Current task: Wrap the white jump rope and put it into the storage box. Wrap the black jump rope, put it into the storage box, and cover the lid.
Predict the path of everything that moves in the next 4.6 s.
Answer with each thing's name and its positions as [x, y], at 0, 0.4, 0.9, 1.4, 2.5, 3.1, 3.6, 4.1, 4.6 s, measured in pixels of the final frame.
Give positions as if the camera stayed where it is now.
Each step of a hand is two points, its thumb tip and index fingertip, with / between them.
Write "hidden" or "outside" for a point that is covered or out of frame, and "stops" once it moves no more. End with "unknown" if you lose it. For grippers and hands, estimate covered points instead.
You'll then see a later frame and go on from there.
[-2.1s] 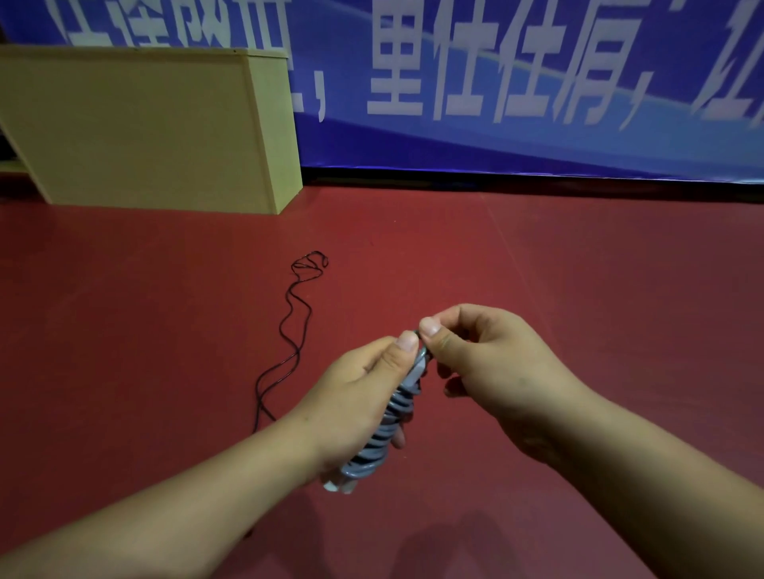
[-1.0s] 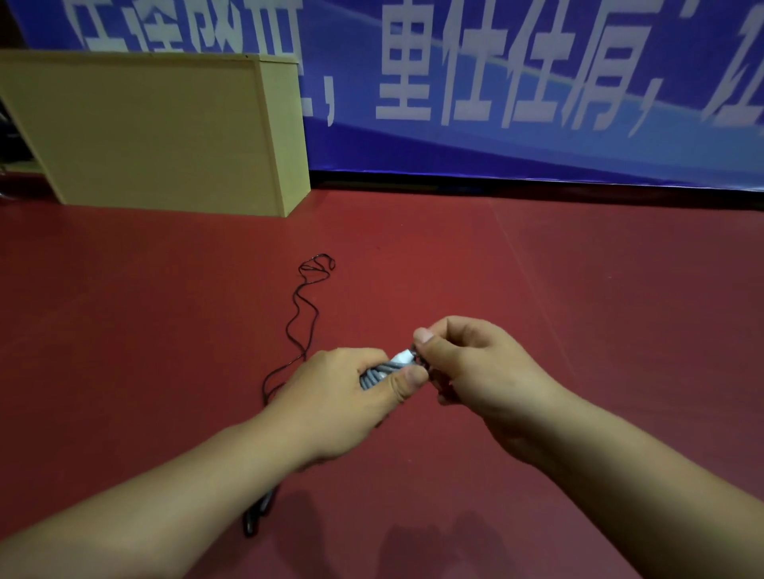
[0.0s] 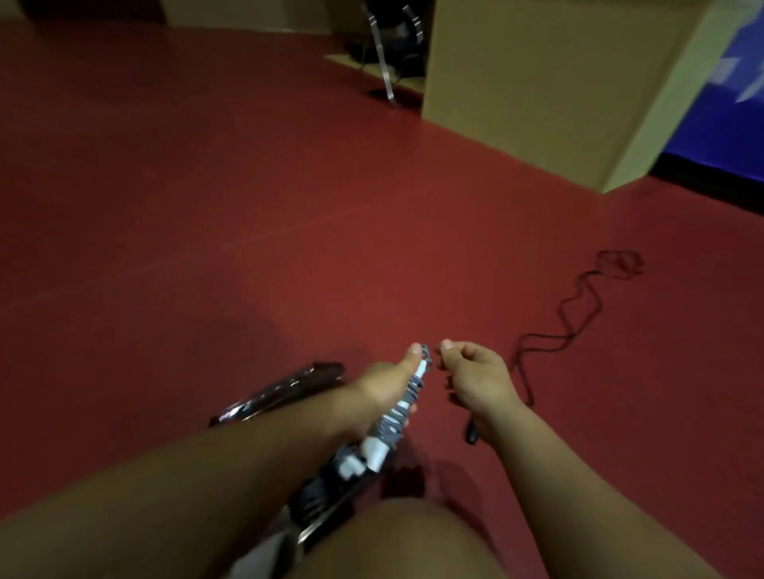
white and grey jump rope: [396, 415] [286, 482] [242, 482] hidden hidden hidden hidden hidden hidden
black jump rope: [531, 349] [531, 349] [531, 349] [531, 349] [576, 407] outside outside outside outside
left hand: [421, 344]/[419, 392] [271, 433]/[302, 449] [282, 454]/[266, 442] [416, 393]/[405, 391] [529, 445]/[527, 443] outside outside outside outside
right hand: [443, 341]/[436, 359] [319, 426]/[315, 452] [320, 424]/[315, 450] [466, 404]/[465, 431] [594, 438]/[589, 465] outside outside outside outside

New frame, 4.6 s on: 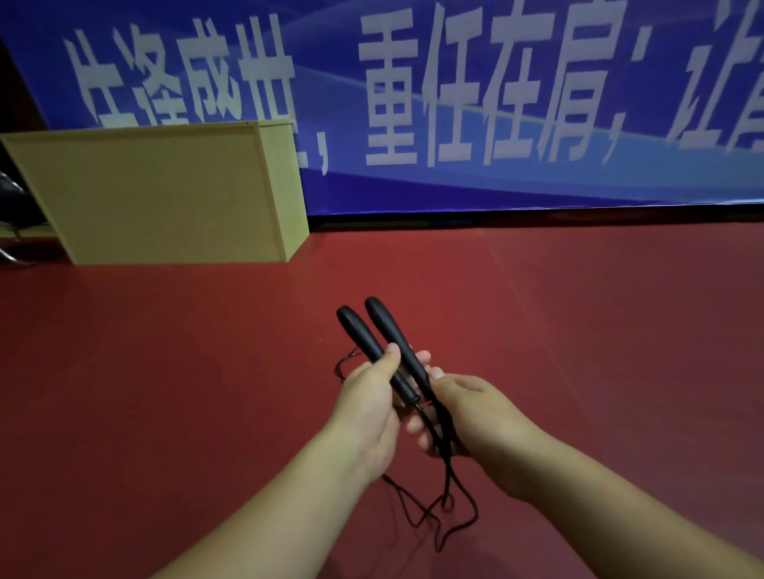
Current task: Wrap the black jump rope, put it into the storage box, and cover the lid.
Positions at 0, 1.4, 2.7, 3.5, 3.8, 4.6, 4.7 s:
black jump rope: [396, 362] [424, 404] [422, 422] [420, 371] [390, 356] [384, 359] [385, 362]
left hand: [395, 343]/[426, 361] [421, 419]/[418, 428] [439, 392]/[429, 438] [429, 376]/[432, 394] [402, 354]/[401, 373] [367, 323]/[405, 360] [370, 328]/[411, 371]
right hand: [430, 364]/[402, 399] [484, 417]/[523, 416] [484, 366]/[477, 373] [469, 384]/[462, 401] [468, 405]/[461, 403] [478, 395]/[484, 407] [480, 391]/[486, 406]

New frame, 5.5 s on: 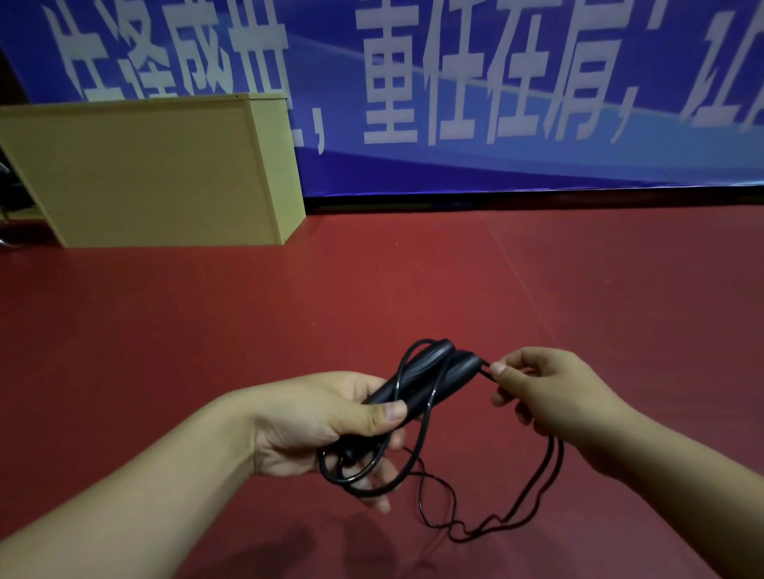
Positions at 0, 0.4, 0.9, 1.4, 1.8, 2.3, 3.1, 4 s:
black jump rope: [412, 392] [412, 424] [442, 439] [367, 353] [368, 359] [373, 409] [426, 437] [367, 388]
left hand: [419, 423]/[422, 434] [422, 446]/[425, 450] [439, 457]/[459, 477] [382, 357]/[388, 369] [381, 369]/[379, 372] [376, 426]/[365, 431] [420, 467]/[425, 457] [366, 410]/[366, 417]
right hand: [491, 362]/[493, 380] [531, 315]/[529, 327] [533, 344]/[533, 345] [455, 402]/[472, 432] [432, 374]/[450, 407] [439, 387]/[461, 425] [463, 357]/[473, 357] [456, 419]/[465, 423]

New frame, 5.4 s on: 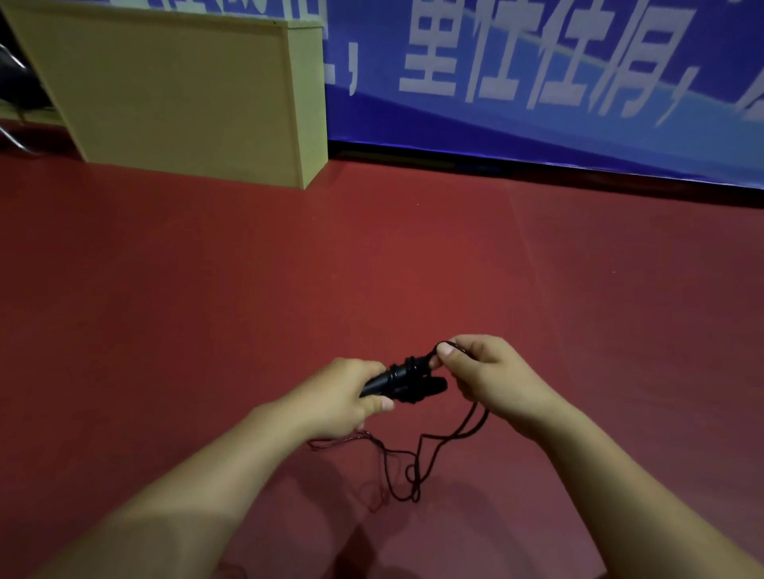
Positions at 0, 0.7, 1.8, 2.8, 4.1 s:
black jump rope: [400, 382] [453, 371] [387, 343] [444, 393] [386, 336]
left hand: [389, 401]/[383, 397] [461, 386]/[459, 382] [386, 358]/[384, 363] [441, 411]/[443, 408] [379, 356]/[374, 352]
right hand: [439, 344]/[433, 369] [482, 371]/[473, 364] [423, 387]/[430, 402] [457, 358]/[468, 363] [425, 378]/[430, 390]

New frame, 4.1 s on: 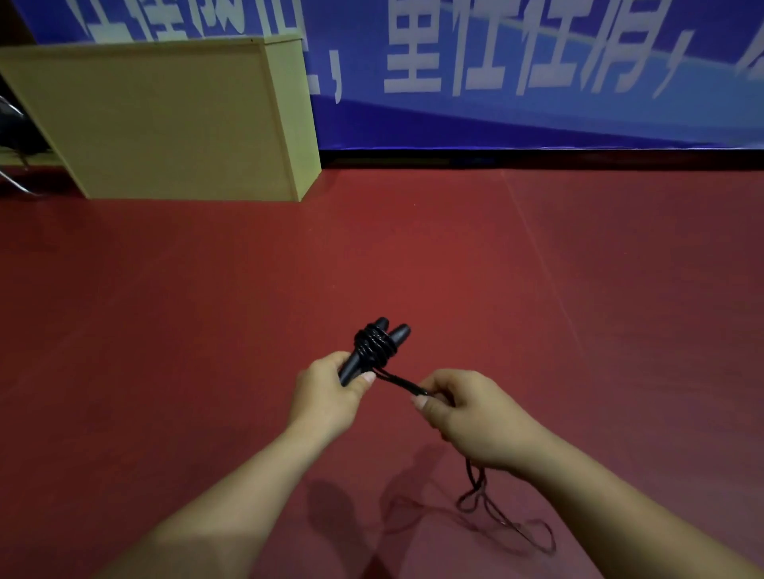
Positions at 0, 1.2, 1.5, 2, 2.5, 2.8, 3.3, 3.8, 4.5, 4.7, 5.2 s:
black jump rope: [371, 351] [463, 415] [413, 351] [384, 349] [392, 368] [413, 392] [450, 440] [444, 398] [384, 340] stops
left hand: [369, 372]/[363, 368] [441, 457]/[442, 441] [409, 384]/[410, 384] [381, 378]/[376, 373] [384, 388]/[380, 385] [399, 411]/[399, 401] [421, 458]/[428, 444] [418, 423]/[426, 416] [380, 364]/[376, 371] [377, 366]/[375, 370] [371, 360]/[365, 362]
right hand: [415, 394]/[421, 407] [467, 391]/[461, 387] [437, 375]/[431, 391] [420, 404]/[423, 418] [419, 396]/[435, 420] [434, 376]/[441, 403] [440, 384]/[440, 383] [456, 391]/[447, 396] [410, 395]/[413, 401] [413, 392]/[414, 397] [420, 385]/[414, 403]

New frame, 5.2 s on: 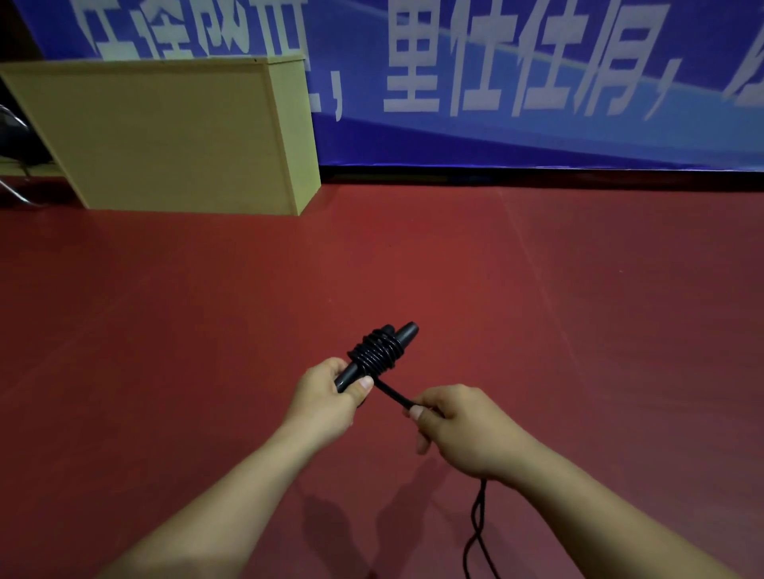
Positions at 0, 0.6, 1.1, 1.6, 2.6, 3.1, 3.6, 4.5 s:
black jump rope: [375, 353] [359, 356] [413, 417] [454, 459] [385, 340] [392, 361] [422, 409] [450, 454]
left hand: [364, 378]/[358, 379] [350, 377]/[342, 384] [398, 428]/[384, 412] [424, 477]/[413, 461] [376, 358]/[381, 379] [383, 381]/[369, 392] [416, 420]/[413, 409] [415, 458]/[414, 457]
right hand: [413, 404]/[406, 422] [405, 404]/[417, 434] [429, 385]/[427, 410] [440, 401]/[448, 400] [418, 406]/[416, 410] [414, 408]/[446, 433] [428, 393]/[444, 414] [446, 400]/[451, 403]

